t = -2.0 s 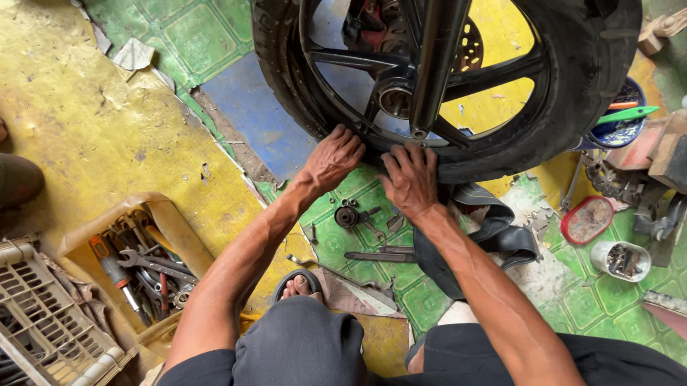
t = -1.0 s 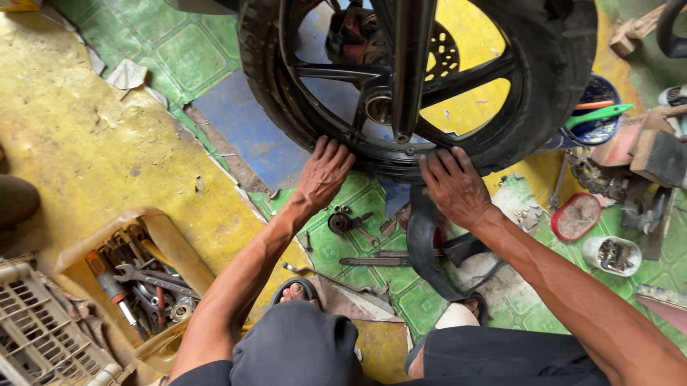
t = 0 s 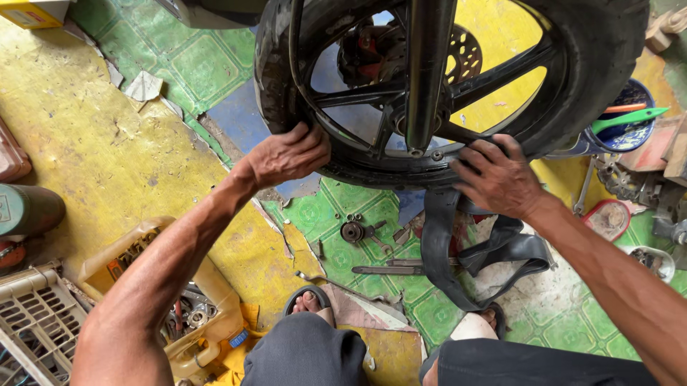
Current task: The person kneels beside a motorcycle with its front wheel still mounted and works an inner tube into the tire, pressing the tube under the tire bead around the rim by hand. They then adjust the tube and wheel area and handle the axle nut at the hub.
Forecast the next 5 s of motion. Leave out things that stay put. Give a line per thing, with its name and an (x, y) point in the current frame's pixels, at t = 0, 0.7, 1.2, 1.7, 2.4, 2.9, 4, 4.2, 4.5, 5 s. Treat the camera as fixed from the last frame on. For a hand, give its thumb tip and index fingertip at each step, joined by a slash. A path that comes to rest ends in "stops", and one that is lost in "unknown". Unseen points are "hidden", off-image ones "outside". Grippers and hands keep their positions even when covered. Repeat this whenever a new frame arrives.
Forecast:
black rubber inner tube: (474, 249) (474, 249) (482, 260) (488, 252) (513, 275) (614, 335) (469, 208) (487, 200) (505, 196) (589, 200)
black motorcycle wheel with tire: (435, 75) (436, 73) (425, 78) (405, 84) (409, 64) stops
left hand: (306, 152)/(322, 142) (309, 157)/(318, 146) (288, 145)/(319, 136) (303, 128)/(318, 109) (431, 264)/(438, 223) (459, 320)/(486, 296) (389, 134)/(393, 149) (387, 133)/(388, 146) (380, 126)/(379, 140) (380, 131)/(374, 149)
right hand: (461, 188)/(455, 162) (340, 186)/(349, 162) (454, 233)/(446, 223) (494, 215)/(491, 206) (553, 320)/(551, 299) (596, 287)/(638, 224) (478, 130)/(510, 110) (481, 120)/(529, 101) (530, 143)/(581, 118) (560, 63)/(584, 67)

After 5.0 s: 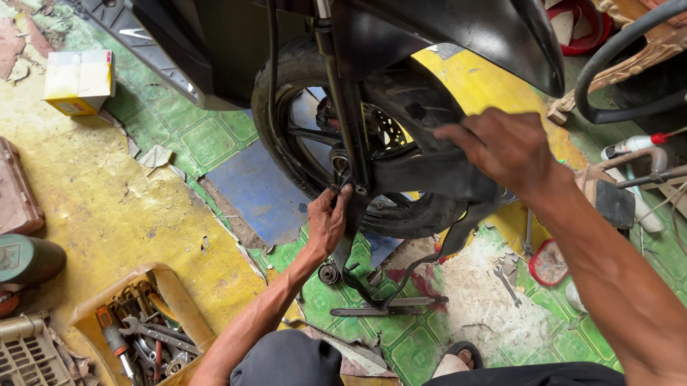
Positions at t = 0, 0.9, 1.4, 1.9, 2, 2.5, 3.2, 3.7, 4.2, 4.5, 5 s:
black rubber inner tube: (413, 180) (412, 189) (409, 174) (400, 164) (403, 164) (404, 156) (402, 157) (415, 196) (408, 243) (439, 217) (433, 207)
left hand: (347, 187)/(343, 202) (337, 175)/(340, 188) (339, 193)/(339, 199) (336, 186)/(336, 189) (333, 183)/(335, 184) (320, 171)/(322, 168) (316, 165)/(317, 162) (325, 183)/(326, 183) (345, 217)/(347, 213) (384, 206)/(388, 196) (425, 179)/(436, 162)
right hand: (451, 131)/(464, 133) (452, 218)/(483, 180) (472, 155)/(483, 151) (458, 149)/(461, 138) (472, 151)/(476, 140) (459, 136)/(465, 131) (459, 149)/(465, 142) (471, 209)/(481, 203) (474, 280)/(484, 269) (505, 252)/(508, 231) (464, 232)/(465, 174)

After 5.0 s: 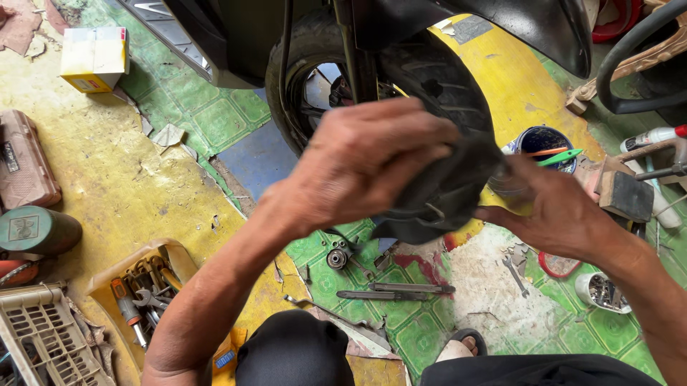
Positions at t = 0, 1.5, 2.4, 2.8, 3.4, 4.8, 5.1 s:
black rubber inner tube: (445, 188) (422, 140) (403, 104) (395, 101) (398, 98) (397, 94) (400, 90)
black speedometer cable: (284, 64) (284, 64) (260, 75) (281, 74) (285, 68) (320, 55) (320, 55)
left hand: (440, 153)/(452, 135) (365, 169)/(367, 168) (324, 138)/(323, 140) (301, 134)/(301, 140) (289, 89)/(282, 90) (343, 107)/(346, 106) (348, 101)/(343, 97)
right hand: (476, 216)/(479, 157) (464, 147)/(491, 139) (420, 86)/(444, 79) (418, 81)/(438, 75) (428, 76)/(450, 59) (427, 78)/(452, 85) (432, 70)/(448, 61)

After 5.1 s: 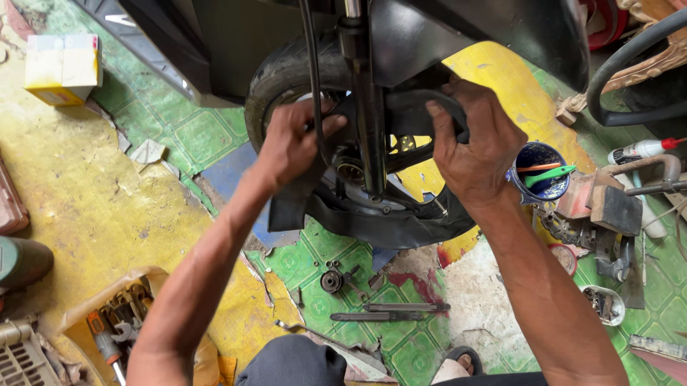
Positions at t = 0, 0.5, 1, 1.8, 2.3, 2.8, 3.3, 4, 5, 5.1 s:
black rubber inner tube: (397, 116) (404, 111) (405, 109) (408, 101) (412, 102) (414, 101) (409, 104) (414, 105) (421, 110) (422, 113)
left hand: (341, 124)/(336, 118) (350, 120)/(347, 113) (347, 109)/(343, 95) (334, 69)/(332, 59) (329, 39)/(316, 40) (252, 68)/(248, 76) (275, 80)/(269, 83) (286, 35)/(278, 52) (284, 98)/(260, 79) (290, 126)/(265, 108)
right hand: (432, 98)/(450, 90) (449, 86)/(467, 94) (446, 91)/(468, 92) (448, 74)/(466, 88) (448, 65)/(470, 86) (453, 66)/(472, 88) (458, 61)/(474, 73) (432, 66)/(439, 66) (435, 99)/(458, 82) (433, 125)/(462, 81)

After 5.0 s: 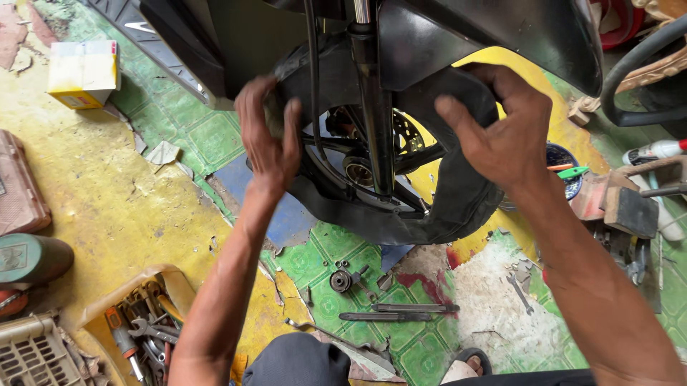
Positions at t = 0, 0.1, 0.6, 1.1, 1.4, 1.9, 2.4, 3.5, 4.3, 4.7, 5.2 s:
black rubber inner tube: (429, 113) (431, 116) (431, 116) (431, 116) (431, 116) (402, 153) (471, 121) (452, 111) stops
round metal speedometer drive gear: (341, 281) (341, 281) (341, 281) (341, 281) (341, 281) (341, 281) (341, 281) (329, 179) (339, 177) (334, 162) (324, 165)
left hand: (295, 101)/(273, 83) (301, 129)/(277, 112) (381, 205)/(352, 167) (358, 214)/(341, 178) (333, 268)/(328, 239) (362, 276)/(343, 238) (324, 241)/(328, 223) (322, 210)/(341, 179) (332, 177)/(354, 169) (333, 182)/(318, 152) (345, 159)/(345, 158)
right hand: (444, 102)/(467, 85) (442, 127)/(471, 84) (517, 180)/(542, 112) (537, 201)/(539, 179) (415, 280)/(405, 253) (408, 233)/(433, 205) (545, 199)/(544, 199) (396, 222)/(397, 197) (330, 200)/(325, 146) (355, 183)/(337, 139) (351, 189)/(335, 156)

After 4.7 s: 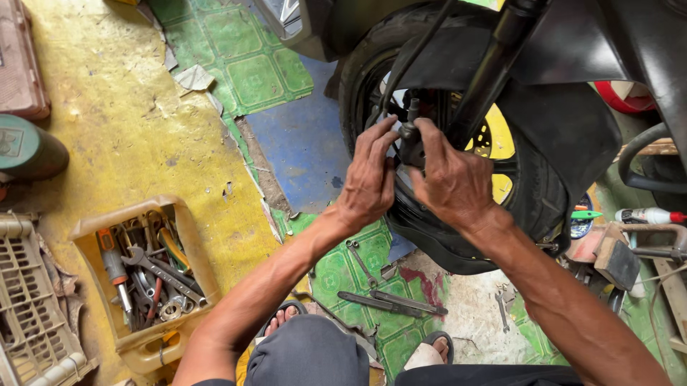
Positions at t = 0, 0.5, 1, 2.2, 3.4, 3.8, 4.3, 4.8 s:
round metal speedometer drive gear: (410, 142) (396, 142) (411, 154) (391, 161) (406, 157) stops
left hand: (392, 161)/(393, 126) (407, 142)/(403, 140) (404, 156)/(401, 153) (395, 157)/(395, 141) (406, 172)/(404, 130) (406, 171)/(412, 132) (406, 164)/(392, 150) (408, 165)/(391, 153)
right hand: (413, 168)/(421, 119) (415, 174)/(422, 135) (444, 197)/(457, 170) (428, 223)/(434, 193) (588, 180)/(620, 155) (572, 174)/(614, 146) (593, 168)/(593, 135) (580, 177)/(575, 188)

